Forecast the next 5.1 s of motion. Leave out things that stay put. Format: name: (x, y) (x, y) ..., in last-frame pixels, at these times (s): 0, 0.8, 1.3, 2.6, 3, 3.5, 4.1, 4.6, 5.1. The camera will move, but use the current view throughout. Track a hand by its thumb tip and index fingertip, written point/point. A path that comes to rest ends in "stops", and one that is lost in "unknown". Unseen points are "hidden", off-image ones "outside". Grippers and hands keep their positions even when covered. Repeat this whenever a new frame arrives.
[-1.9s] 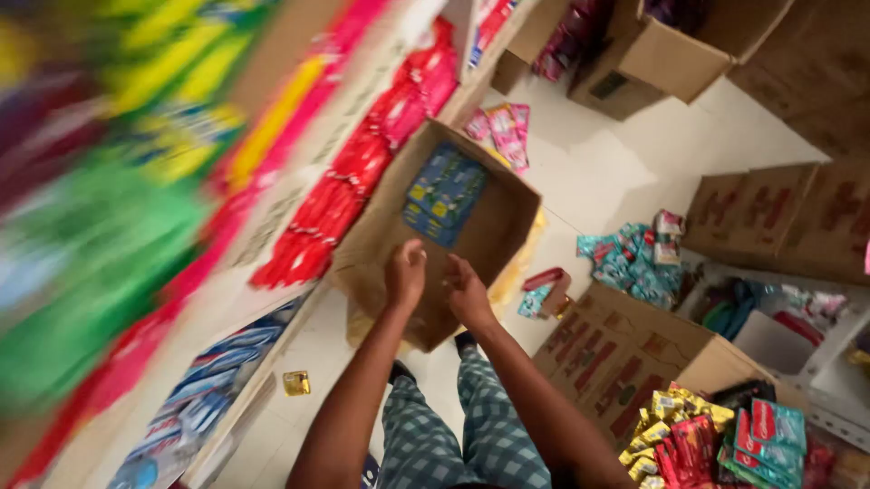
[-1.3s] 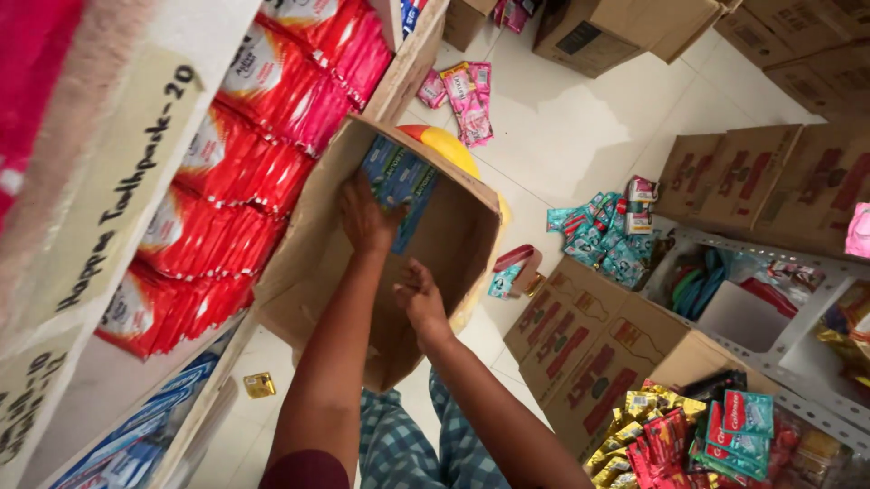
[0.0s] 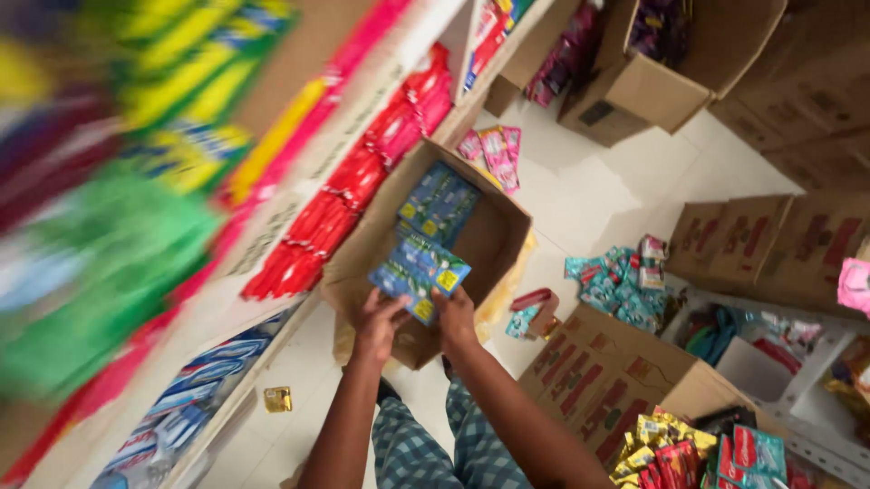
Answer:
open brown cardboard box: (427, 251) (427, 251) (427, 251) (427, 251) (427, 251) (427, 251) (432, 271) (436, 274) (415, 278)
blue Palmolive sachet pack: (419, 274) (218, 456) outside outside outside stops
blue Palmolive sachet pack: (439, 202) (439, 202) (439, 202) (439, 202) (439, 202) (439, 202) (439, 224) (439, 230) (442, 255)
left hand: (404, 298)/(395, 281) outside outside outside outside (341, 396)/(353, 382) (428, 237)/(405, 228) (432, 223)/(418, 224) (430, 271)/(420, 263)
right hand: (434, 289)/(435, 278) (268, 442)/(266, 427) outside outside outside (355, 403)/(354, 391) (433, 353)/(431, 339) (444, 344)/(439, 331) (451, 275)/(450, 277)

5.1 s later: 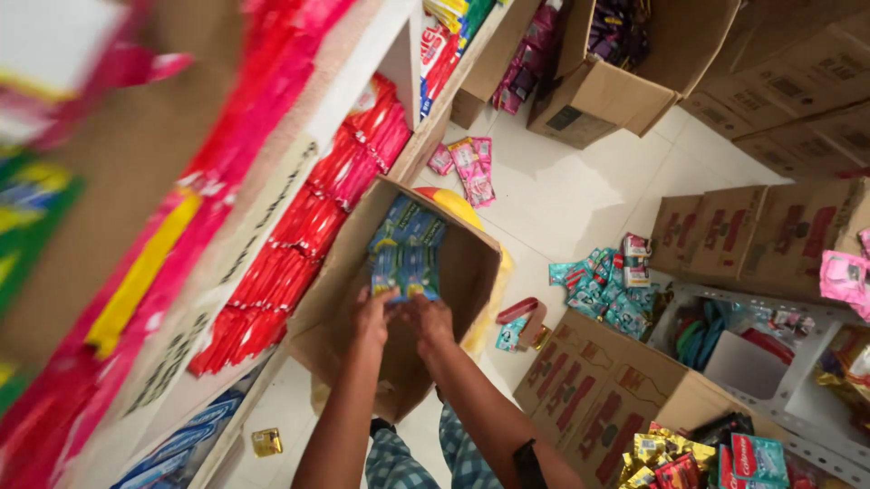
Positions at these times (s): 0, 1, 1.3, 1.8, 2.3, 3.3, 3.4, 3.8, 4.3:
blue Palmolive sachet pack: (405, 270) outside outside outside outside outside outside hidden hidden
blue Palmolive sachet pack: (409, 225) (409, 225) (409, 225) (409, 225) (409, 225) (409, 225) (409, 225) (409, 225) (398, 245)
left hand: (395, 288)/(384, 281) outside outside outside outside outside outside (356, 383)/(363, 370) (374, 287)/(375, 280)
right hand: (415, 290)/(415, 292) (298, 479)/(274, 411) outside outside outside outside outside (389, 394)/(379, 381) (406, 274)/(410, 271)

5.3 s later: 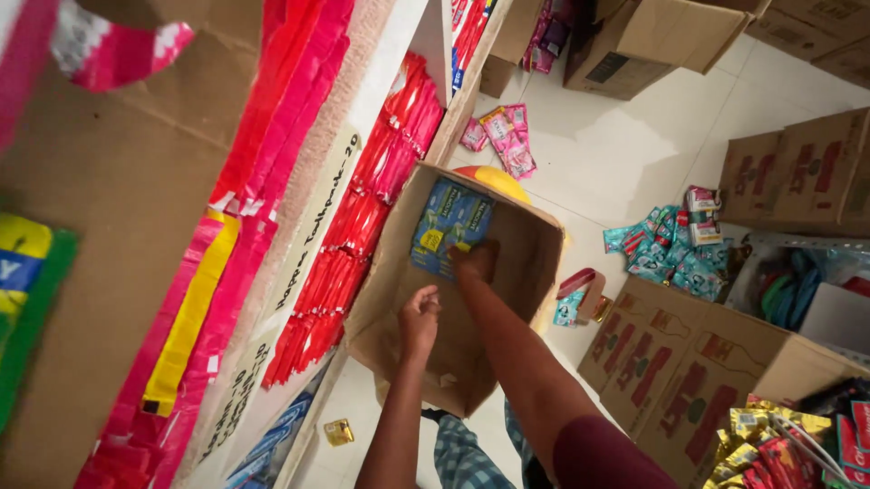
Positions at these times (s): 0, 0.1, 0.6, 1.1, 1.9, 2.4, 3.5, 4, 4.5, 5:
blue Palmolive sachet pack: (451, 227) (453, 226) (449, 237) (445, 225) (439, 225) (437, 245) outside outside outside outside
left hand: (435, 298)/(436, 288) (433, 301)/(434, 291) (418, 292)/(408, 270) (420, 257)/(403, 239) (428, 258)/(425, 257) (407, 255)/(411, 257) outside outside outside outside
right hand: (447, 245)/(481, 244) (451, 247)/(479, 248) (466, 250)/(470, 233) (449, 254)/(473, 228) (448, 246)/(447, 241) (453, 258)/(453, 265) outside/(318, 445) outside outside outside

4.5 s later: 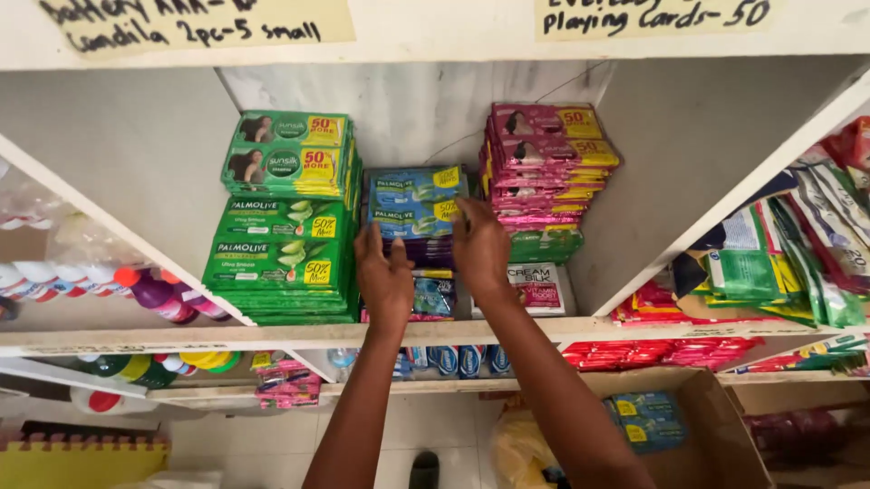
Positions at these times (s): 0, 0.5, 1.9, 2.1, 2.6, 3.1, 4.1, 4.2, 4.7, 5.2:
open brown cardboard box: (666, 432) (666, 432) (629, 447) (597, 452) (628, 456) (615, 452) stops
blue Palmolive sachet pack: (644, 421) (644, 421) (644, 421) (644, 421) (625, 425) (601, 436) (651, 458) (627, 437) (506, 416) (437, 271)
left hand: (394, 241)/(379, 222) (399, 241)/(366, 220) (546, 453)/(532, 455) (526, 455)/(519, 448) (567, 465)/(548, 426) (608, 462)/(618, 449) (607, 440)/(604, 430) (587, 425)/(578, 419) (463, 455)/(454, 417) (394, 323)/(383, 297)
right hand: (456, 217)/(459, 198) (447, 223)/(460, 206) outside outside (609, 442)/(654, 429) (616, 453)/(624, 451) (668, 483)/(642, 471) (634, 474)/(628, 472) (554, 454)/(546, 422) (501, 308)/(501, 303)

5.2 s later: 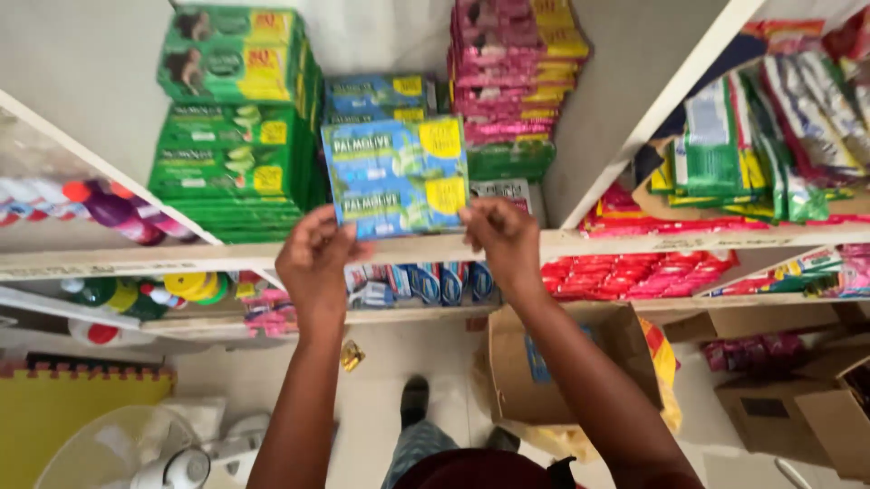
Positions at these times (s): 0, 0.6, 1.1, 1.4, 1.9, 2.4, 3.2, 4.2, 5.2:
blue Palmolive sachet pack: (397, 175) (374, 115) (389, 135) stops
blue Palmolive sachet pack: (555, 353) (555, 353) (555, 353) (555, 353) (555, 353) (555, 353) (558, 348) hidden (581, 356)
left hand: (353, 229)/(341, 204) (339, 148)/(333, 117) (339, 159)/(335, 152) unknown
right hand: (466, 213)/(467, 209) (420, 132)/(427, 120) (434, 160)/(442, 150) (473, 270)/(473, 245) (582, 371)/(585, 368) (590, 401)/(598, 393) (597, 417)/(594, 412) (594, 349)/(602, 336) (616, 361)/(612, 354)

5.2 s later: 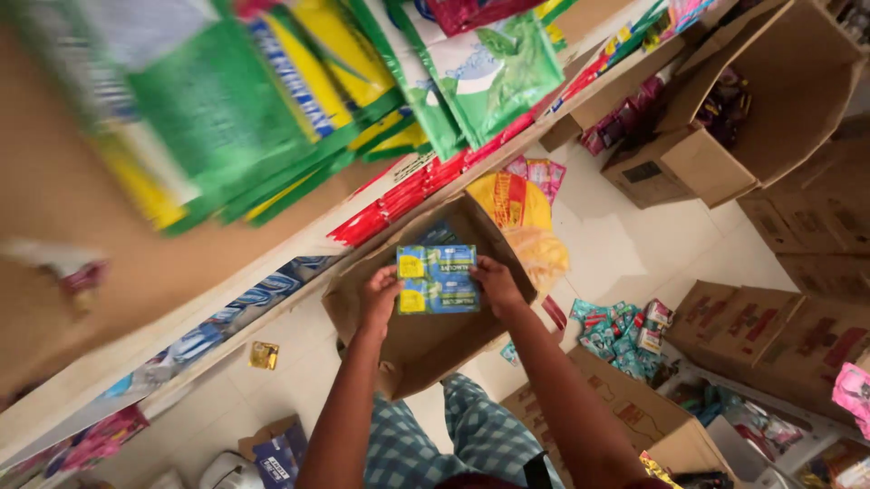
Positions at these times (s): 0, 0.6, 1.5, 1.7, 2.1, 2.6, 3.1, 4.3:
blue Palmolive sachet pack: (436, 278) (362, 326) outside outside outside outside outside hidden
blue Palmolive sachet pack: (440, 235) (440, 235) (440, 235) (440, 235) (440, 235) (440, 235) (440, 235) (428, 311)
left hand: (403, 280)/(402, 266) (304, 361)/(308, 341) outside outside outside outside outside (396, 327)/(389, 322)
right hand: (469, 266)/(463, 260) (414, 335)/(402, 293) outside/(18, 363) outside outside outside outside (448, 327)/(462, 310)

